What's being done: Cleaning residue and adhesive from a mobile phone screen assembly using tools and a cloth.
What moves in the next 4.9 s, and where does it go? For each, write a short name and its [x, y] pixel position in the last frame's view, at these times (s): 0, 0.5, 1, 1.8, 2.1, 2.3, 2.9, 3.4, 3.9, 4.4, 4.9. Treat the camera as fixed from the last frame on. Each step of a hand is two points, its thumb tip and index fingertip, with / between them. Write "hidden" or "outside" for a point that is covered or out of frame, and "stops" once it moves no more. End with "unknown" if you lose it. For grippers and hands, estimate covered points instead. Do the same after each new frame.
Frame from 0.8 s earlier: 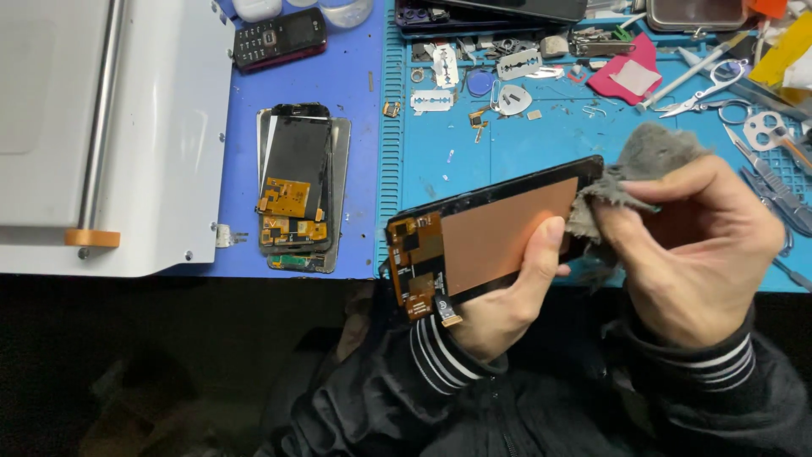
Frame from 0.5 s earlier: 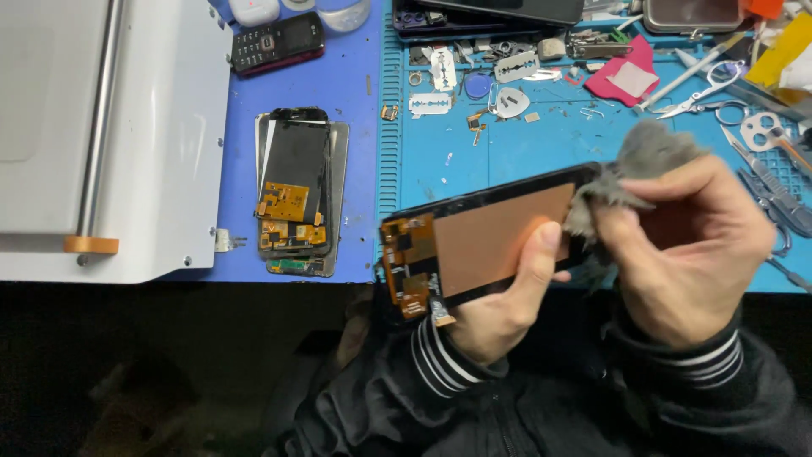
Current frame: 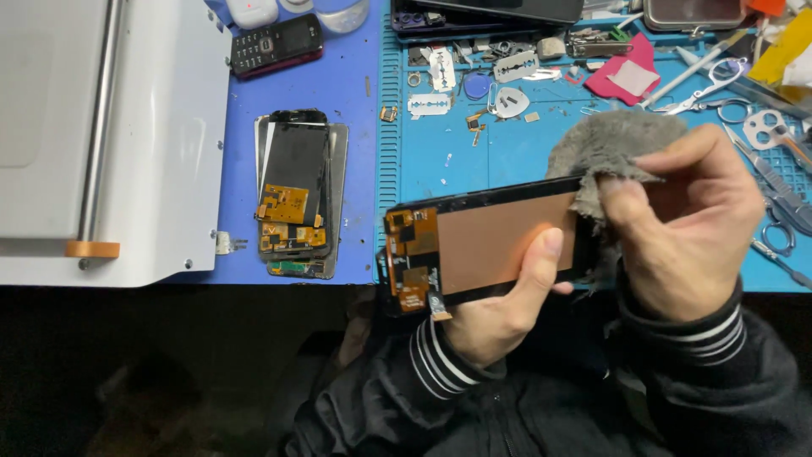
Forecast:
phone screen assembly with copper backing: [488, 245] [486, 241] [484, 223] [475, 157] [504, 147] [465, 182] [462, 192] [457, 220] [459, 245] [453, 250] [441, 241]
frayed grey cloth: [609, 168] [610, 189] [606, 216] [596, 208] [587, 226] [593, 188] [611, 201] [571, 202] [573, 203] [560, 213] [550, 208]
left hand: [554, 239]/[547, 219] [553, 237]/[549, 227] [549, 232]/[549, 219] [535, 201]/[549, 238] [528, 187]/[533, 213] [535, 202]/[552, 220] [529, 201]/[541, 227] [534, 221]/[512, 204] [475, 242]/[507, 199] [464, 223]/[470, 195] [450, 218]/[464, 189]
right hand: [608, 187]/[639, 183] [601, 196]/[641, 198] [600, 213]/[642, 212] [598, 205]/[642, 193] [576, 237]/[614, 195] [596, 188]/[642, 171] [628, 186]/[670, 166] [575, 212]/[607, 182] [582, 200]/[624, 171] [554, 216]/[584, 186] [551, 214]/[580, 186]

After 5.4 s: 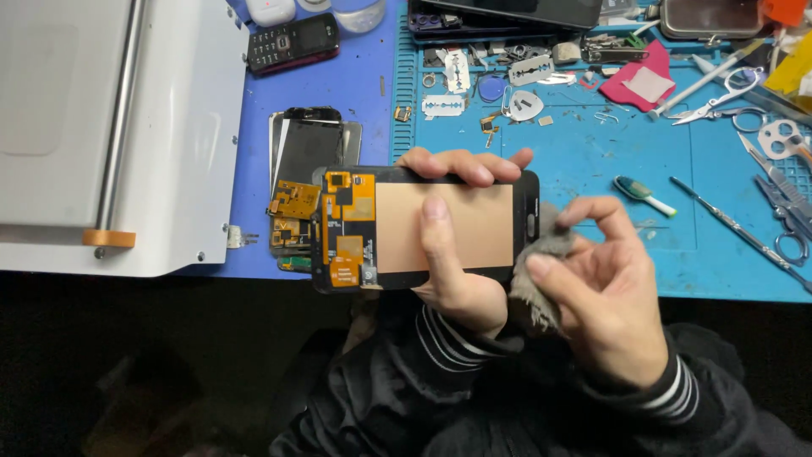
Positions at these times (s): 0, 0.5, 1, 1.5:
phone screen assembly with copper backing: [428, 227] [411, 214] [430, 224] [436, 241]
frayed grey cloth: [538, 269] [550, 251] [535, 255] [542, 209]
left hand: [439, 205]/[443, 176] [415, 182]/[421, 151] [444, 189]/[449, 169] [440, 198]/[452, 178]
right hand: [536, 250]/[568, 214] [567, 252]/[587, 208] [539, 233]/[566, 198] [545, 214]/[574, 184]

